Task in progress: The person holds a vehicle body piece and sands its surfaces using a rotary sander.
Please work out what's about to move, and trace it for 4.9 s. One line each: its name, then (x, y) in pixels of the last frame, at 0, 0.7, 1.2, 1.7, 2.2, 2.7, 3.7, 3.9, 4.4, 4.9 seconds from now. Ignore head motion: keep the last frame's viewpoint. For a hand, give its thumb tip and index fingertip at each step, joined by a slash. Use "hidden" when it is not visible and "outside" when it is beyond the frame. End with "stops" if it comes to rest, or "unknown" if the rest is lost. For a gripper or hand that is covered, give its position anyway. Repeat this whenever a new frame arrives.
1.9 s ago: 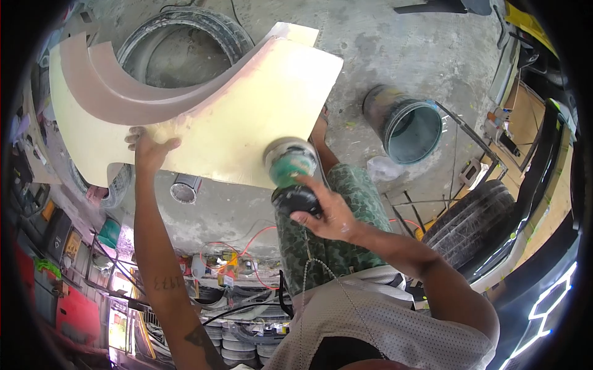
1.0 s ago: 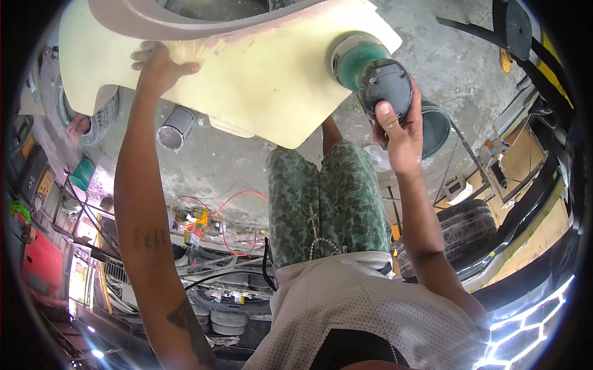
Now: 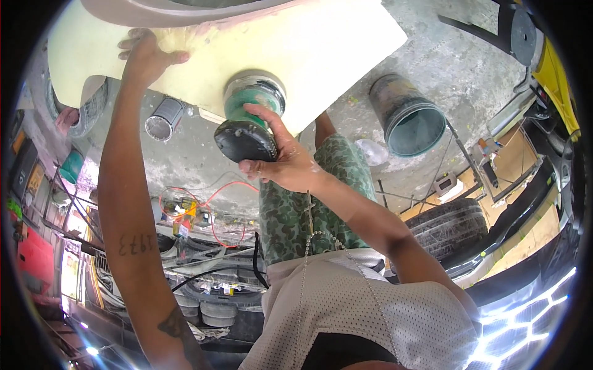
green and black rotary sander: (251, 116) (231, 117) (258, 119) (277, 141) (279, 138) (308, 95) (339, 83) (291, 136) (308, 71) (320, 25)
pale yellow car fender panel: (227, 55) (221, 52) (220, 58) (219, 62) (220, 63) (219, 67) (219, 47) (225, 43) (223, 44) (210, 48)
left hand: (185, 55)/(145, 36) (185, 54)/(148, 30) (190, 58)/(141, 26) (190, 57)/(141, 26) (190, 57)/(140, 27) (196, 51)/(138, 24) (189, 32)/(160, 5) (190, 30)/(162, 2) (196, 28)/(164, 2) (201, 27)/(142, 12)
right hand: (242, 169)/(247, 106) (222, 169)/(227, 109) (253, 167)/(263, 110) (278, 187)/(280, 137) (281, 184)/(284, 133) (324, 128)/(332, 77) (355, 86)/(385, 56) (294, 150)/(299, 134) (320, 89)/(346, 53) (332, 13)/outside

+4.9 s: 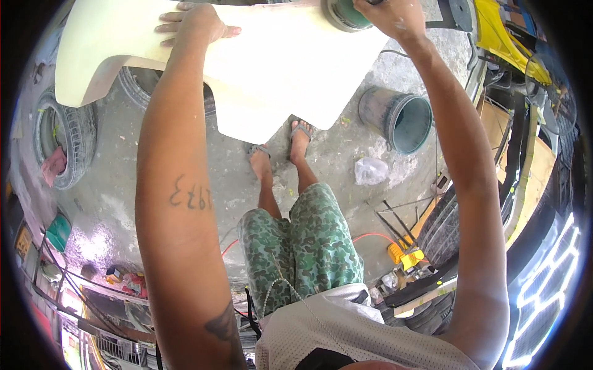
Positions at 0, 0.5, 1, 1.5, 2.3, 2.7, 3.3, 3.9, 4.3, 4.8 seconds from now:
green and black rotary sander: (350, 12) (277, 1) (331, 10) (333, 13) outside (368, 6) (252, 3) outside outside outside
pale yellow car fender panel: (236, 51) (239, 49) (234, 47) (237, 49) (233, 62) (238, 49) (229, 69) (233, 48) (236, 57) (234, 49)
left hand: (232, 28)/(176, 8) (218, 48)/(176, 7) (222, 43)/(177, 5) (221, 48)/(179, 6) (219, 51)/(173, 8) (226, 46)/(177, 6) (218, 52)/(175, 6) (231, 47)/(180, 6) (224, 50)/(176, 9) (222, 51)/(175, 8)
right hand: outside (280, 2)/outside outside outside (258, 9)/outside outside (256, 24)/outside outside (261, 8)/outside outside

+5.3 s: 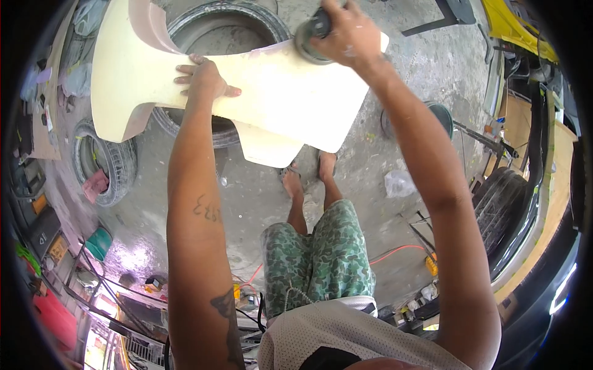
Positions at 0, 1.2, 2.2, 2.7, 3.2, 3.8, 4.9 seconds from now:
green and black rotary sander: (315, 35) (313, 38) (358, 21) (343, 114) (364, 64) (368, 90) (352, 105)
left hand: (236, 91)/(188, 57) (237, 90)/(188, 58) (233, 91)/(186, 58) (236, 92)/(187, 59) (235, 91)/(187, 59) (232, 93)/(186, 60) (224, 102)/(181, 65)
right hand: (315, 32)/(324, 8) (315, 36)/(321, 14) (365, 10)/outside (347, 131)/(352, 102) (367, 68)/(380, 45) (370, 100)/(385, 78) (350, 135)/(357, 88)

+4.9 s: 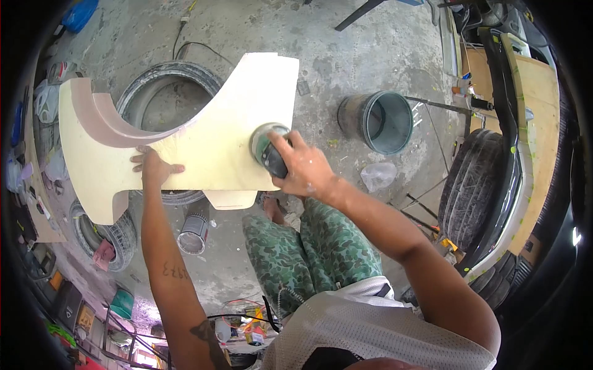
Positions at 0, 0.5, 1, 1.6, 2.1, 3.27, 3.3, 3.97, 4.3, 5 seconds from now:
green and black rotary sander: (274, 151) (290, 73) (280, 138) (264, 76) (264, 84) (199, 143) (204, 139) (179, 154) (214, 141) (258, 79)
pale yellow car fender panel: (195, 155) (193, 158) (189, 158) (193, 158) (181, 157) (173, 163) (174, 162) (174, 162) (175, 161) (183, 154)
left hand: (182, 169)/(137, 149) (186, 166)/(139, 146) (188, 168)/(142, 149) (192, 163)/(143, 146) (162, 159)/(125, 141) (164, 168)/(124, 148) (165, 167)/(124, 148) stops
right hand: (281, 177)/(275, 133) (292, 79)/(307, 42) (286, 158)/(291, 119) (258, 76)/(276, 54) (262, 73)/(283, 56) (198, 152)/(196, 127) (205, 148)/(204, 122) (186, 165)/(181, 139) (214, 151)/(218, 123) (258, 77)/(273, 57)

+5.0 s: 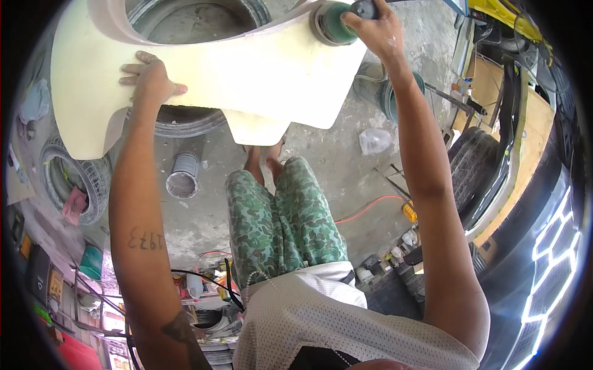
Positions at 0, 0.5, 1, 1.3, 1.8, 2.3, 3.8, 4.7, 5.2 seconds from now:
green and black rotary sander: (343, 20) (310, 114) (348, 45) (350, 28) (318, 130) (331, 120) (314, 141) (296, 127) (311, 125)
pale yellow car fender panel: (211, 76) (214, 79) (217, 76) (217, 77) (214, 80) (210, 79) (200, 69) (188, 72) (187, 69)
left hand: (181, 86)/(137, 54) (171, 91)/(131, 63) (167, 86)/(131, 57) (166, 88)/(131, 57) (164, 89)/(128, 61) (163, 91)/(127, 62) (147, 99)/(117, 72) (148, 100)/(112, 73) (144, 101)/(110, 72)
right hand: (350, 18)/(362, 7) (312, 129)/(321, 107) (352, 41)/(362, 28) (356, 16)/(367, 7) (317, 148)/(325, 127) (332, 133)/(342, 114) (289, 161)/(316, 137) (266, 139)/(298, 122) (288, 126)/(316, 121)

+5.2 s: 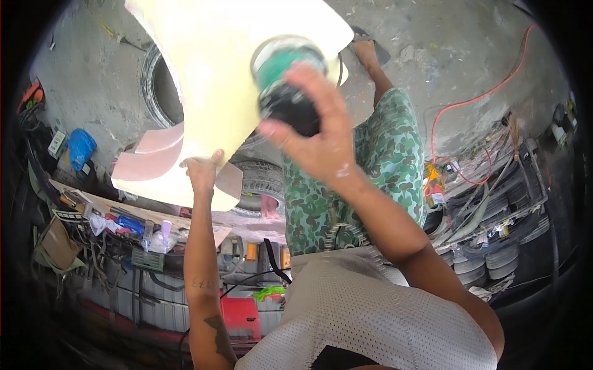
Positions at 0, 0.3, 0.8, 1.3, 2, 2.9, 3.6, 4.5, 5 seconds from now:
green and black rotary sander: (289, 85) (284, 69) (312, 53) (319, 63) (307, 43) (294, 62) (325, 63) (330, 61) (335, 63)
pale yellow car fender panel: (221, 97) (211, 94) (213, 95) (215, 90) (194, 90) (188, 87) (201, 94) (220, 89) (225, 89)
left hand: (220, 152)/(187, 163) (219, 153)/(190, 162) (219, 151)/(196, 159) (219, 149)/(202, 154) (217, 148)/(209, 157) (218, 150)/(204, 153) (218, 152)/(203, 156) (220, 150)/(195, 157) (223, 150)/(205, 157)
right hand: (261, 129)/(287, 74) (255, 118)/(284, 56) (284, 91)/(313, 39) (294, 98)/(320, 49) (269, 73)/(293, 20) (260, 110)/(272, 53) (295, 98)/(333, 57) (317, 90)/(349, 53) (322, 93)/(358, 48)

